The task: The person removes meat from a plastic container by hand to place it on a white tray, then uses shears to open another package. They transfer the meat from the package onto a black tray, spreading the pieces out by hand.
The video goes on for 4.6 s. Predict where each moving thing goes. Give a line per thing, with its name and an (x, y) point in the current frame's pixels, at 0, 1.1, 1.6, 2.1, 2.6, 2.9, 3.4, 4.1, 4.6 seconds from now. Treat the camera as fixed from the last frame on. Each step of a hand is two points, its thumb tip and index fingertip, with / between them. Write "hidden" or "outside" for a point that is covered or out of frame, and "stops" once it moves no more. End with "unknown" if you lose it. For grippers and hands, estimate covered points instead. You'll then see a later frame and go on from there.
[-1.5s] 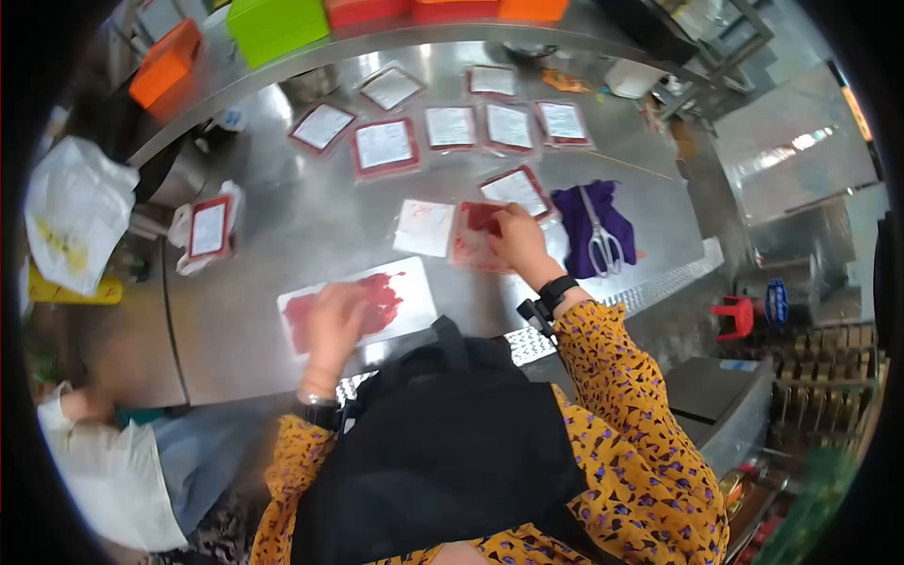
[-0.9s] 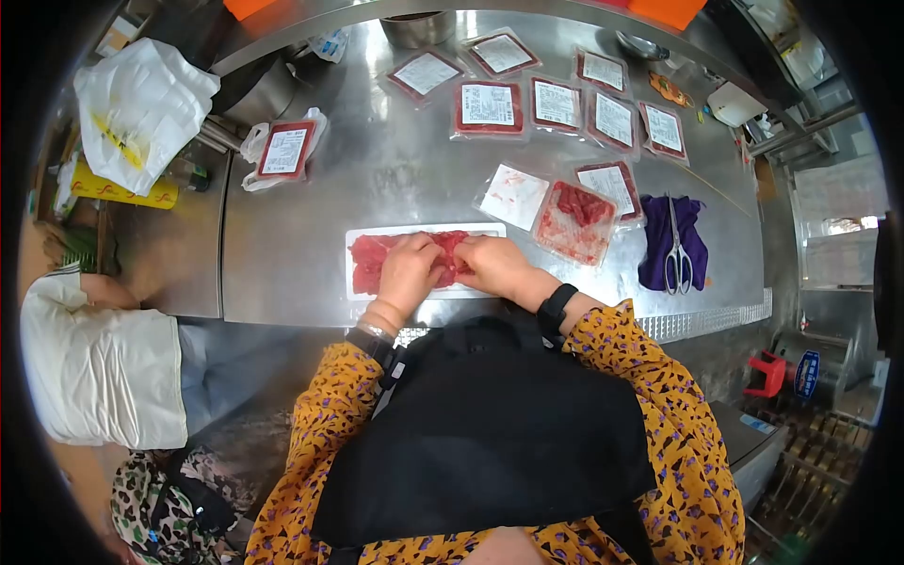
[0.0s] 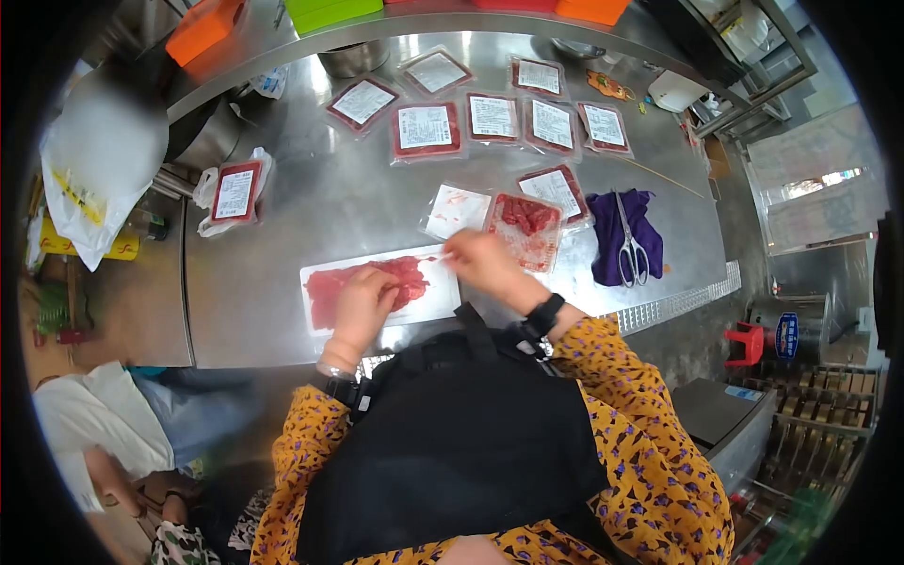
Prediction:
large raw meat slice: (524, 218) (510, 228) (509, 211) (524, 208) (541, 198) (549, 205) (551, 201) (429, 239) (401, 297)
left hand: (396, 292)/(395, 285) (408, 265)/(407, 262) (410, 240)/(411, 236) (423, 243)/(426, 239) (469, 230)/(472, 225) (529, 213)/(538, 184) (533, 196)/(538, 194) (392, 240)/(393, 237) (378, 311)/(373, 307)
right hand: (448, 262)/(448, 254) (527, 222)/(524, 213) (525, 213)/(527, 209) (531, 213)/(533, 209) (545, 190)/(542, 194) (549, 196)/(544, 202) (574, 198)/(566, 198) (473, 242)/(470, 230) (440, 297)/(439, 289)

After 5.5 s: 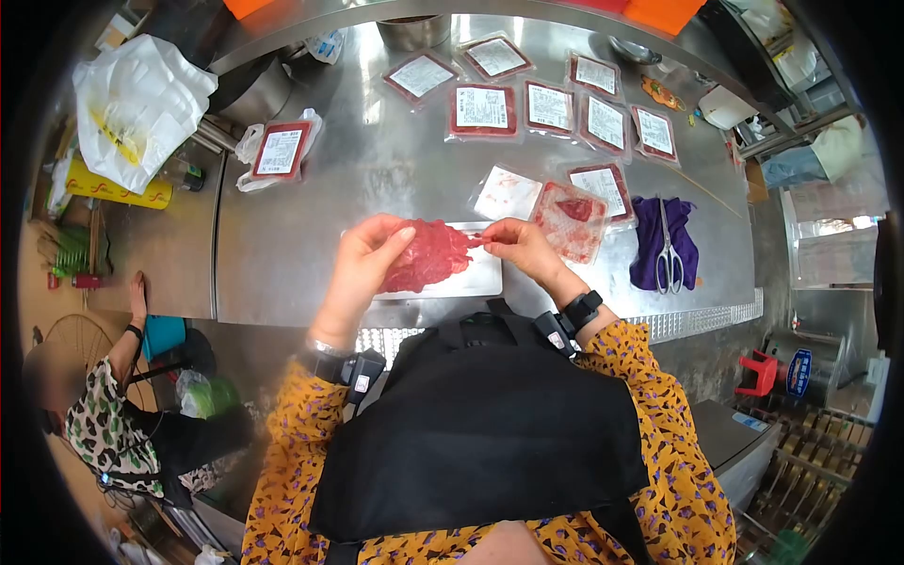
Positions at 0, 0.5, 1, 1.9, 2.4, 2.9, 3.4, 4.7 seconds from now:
large raw meat slice: (428, 251) (442, 219) (451, 247) (452, 271) (447, 271) (443, 267) (461, 276) (461, 276)
small raw meat slice: (575, 209) (575, 209) (575, 209) (575, 209) (575, 209) (575, 209) (571, 208) (454, 249)
left hand: (411, 230)/(415, 230) (417, 208)/(427, 200) (427, 249)/(431, 250) (420, 271)/(414, 270) (404, 283)/(403, 272) (415, 288)/(423, 283) (388, 264)/(389, 255) (447, 243)/(453, 230)
right hand: (485, 248)/(484, 238) (441, 231)/(439, 220) (470, 239)/(465, 232) (491, 270)/(495, 263) (491, 266)/(494, 260) (449, 288)/(441, 287) (583, 214)/(582, 206) (466, 264)/(471, 242)

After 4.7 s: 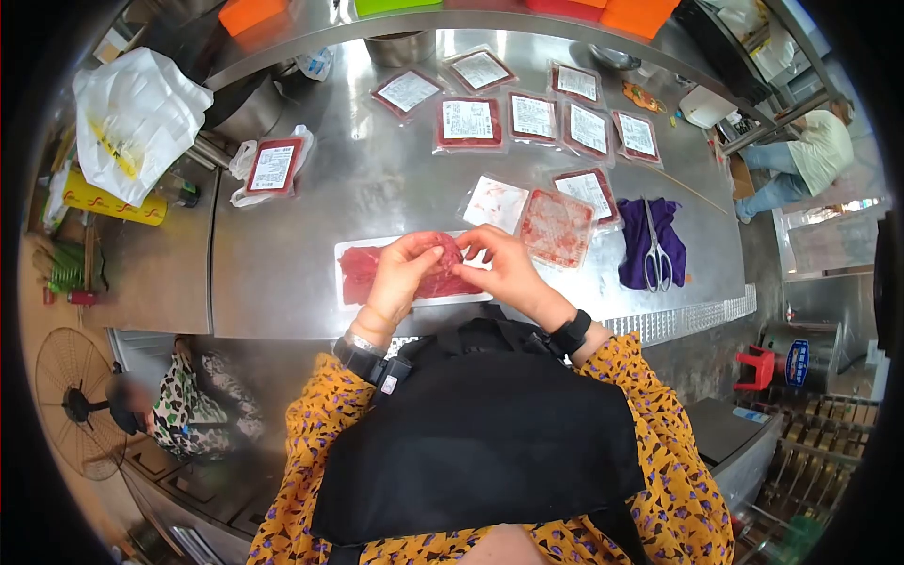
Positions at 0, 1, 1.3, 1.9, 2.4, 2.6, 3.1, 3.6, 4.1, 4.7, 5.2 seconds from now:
white rectangular tray: (415, 270) (415, 270) (415, 270) (415, 270) (415, 270) (415, 270) (415, 270) (415, 270) (414, 269) (413, 269) (398, 259)
small raw meat slice: (445, 256) (456, 259) (458, 253) (460, 246) (462, 258) (463, 253) (461, 243) (454, 238) (440, 238) stops
left hand: (437, 249)/(443, 237) (452, 273)/(459, 229) (454, 262)/(453, 232) (457, 250)/(458, 235) (449, 258)/(449, 252) (450, 259)/(445, 253) (445, 245)/(441, 238) (433, 248)/(435, 243) (345, 247)/(347, 240) (389, 288)/(389, 275) (397, 301)/(396, 291)
right hand: (457, 269)/(461, 248) (474, 256)/(468, 242) (471, 255)/(469, 243) (469, 237)/(465, 232) (478, 254)/(482, 255) (480, 260)/(487, 258) (481, 249)/(491, 245) (479, 247)/(480, 240) (490, 243)/(488, 237) (480, 246)/(476, 240) (482, 280)/(478, 267)

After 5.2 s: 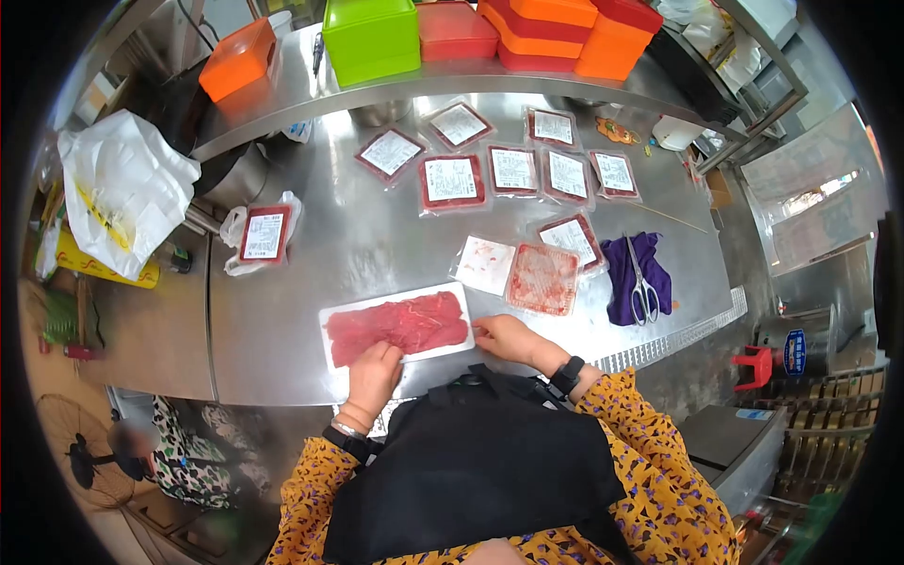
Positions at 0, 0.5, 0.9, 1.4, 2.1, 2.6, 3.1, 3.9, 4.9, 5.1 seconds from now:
white rectangular tray: (397, 326) (343, 259) (352, 255) stops
large raw meat slice: (432, 335) (376, 253) stops
small raw meat slice: (435, 307) (373, 227) stops
large labeled meat package: (451, 179) (451, 179) (451, 179) (451, 179) (451, 179) (456, 178) (453, 181) (443, 183) (473, 302) (452, 307)
left hand: (401, 367)/(399, 359) (356, 289)/(357, 282) (363, 193)/(356, 185) (389, 162)/(371, 140) (434, 180)/(439, 155) (453, 197)/(456, 177) (421, 180)/(410, 169) (427, 180)/(425, 174) (461, 304)/(463, 285) (440, 311)/(439, 292)
right hand: (478, 339)/(473, 327) (501, 288)/(495, 277) (558, 305)/(555, 296) (595, 340)/(592, 334) (579, 343)/(577, 338) (572, 338)/(570, 332) (580, 352)/(578, 344) (582, 352)/(580, 345) (632, 291)/(635, 280) (649, 313)/(655, 297)

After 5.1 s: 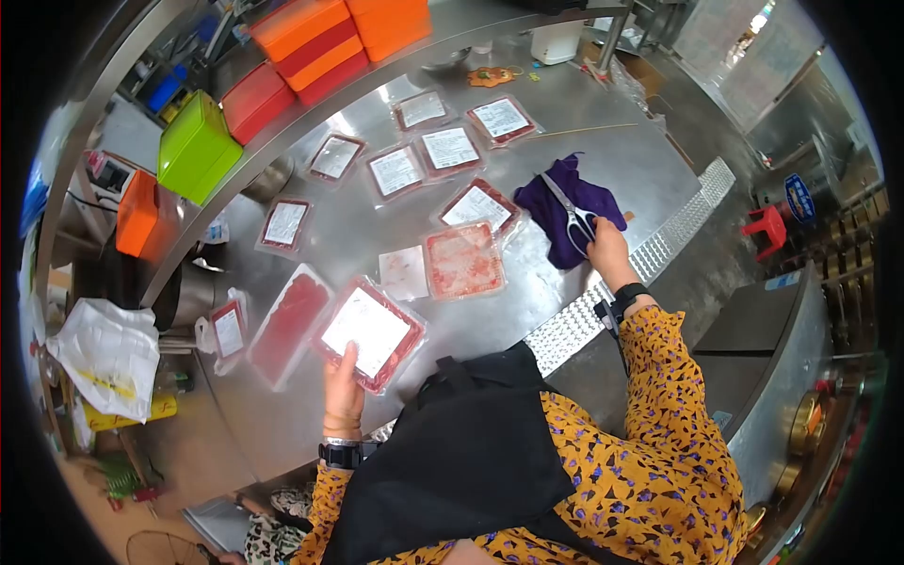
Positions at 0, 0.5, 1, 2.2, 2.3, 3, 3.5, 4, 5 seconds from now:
large labeled meat package: (367, 333) (361, 303) (384, 287) (409, 310) (412, 311) (426, 317) (431, 324) (404, 327) (391, 333)
metal kitchen shears: (572, 212) (573, 221) (471, 296) (477, 316) (480, 317) (474, 310) (470, 305) (484, 292) (556, 227)
left hand: (352, 344)/(350, 326) (346, 318)/(344, 299) (370, 305)/(371, 284) (396, 325)/(401, 309) (399, 323)/(404, 307) (415, 327)/(419, 309) (420, 332)/(426, 317) (383, 331)/(396, 320) (352, 330)/(382, 315)
right hand: (595, 240)/(595, 221) (562, 252)/(570, 215) (464, 326)/(473, 284) (467, 339)/(483, 320) (471, 338)/(488, 319) (456, 325)/(467, 307) (448, 310)/(460, 320) (473, 299)/(479, 302) (403, 315)/(398, 316)

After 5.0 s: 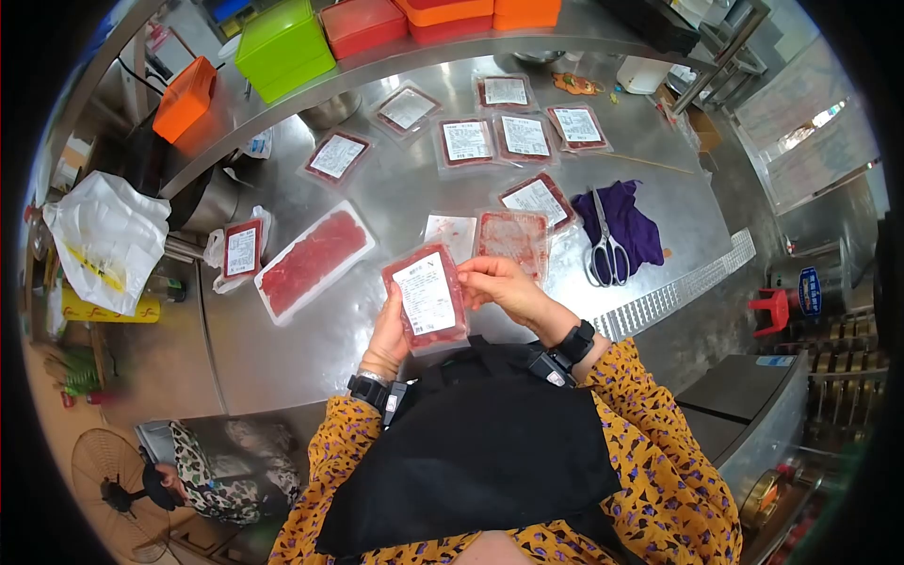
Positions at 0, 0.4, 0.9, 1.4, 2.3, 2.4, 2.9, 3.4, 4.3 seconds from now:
large labeled meat package: (427, 295) (428, 301) (426, 289) (427, 293) (430, 289) (434, 285) (457, 279) (472, 272) (477, 258)
left hand: (390, 281)/(422, 275) (395, 284)/(418, 277) (386, 278)/(410, 269) (393, 282)/(416, 273) (393, 271)/(419, 263) (398, 268)/(421, 261) (409, 254)/(424, 264) (428, 244)/(429, 257) (437, 240)/(437, 248)
right hand: (460, 278)/(453, 279) (464, 278)/(455, 278) (473, 267)/(469, 252) (460, 276)/(452, 264) (470, 295)/(459, 288) (471, 290)/(458, 282) (485, 276)/(474, 266) (503, 277)/(493, 267) (507, 267)/(499, 263)

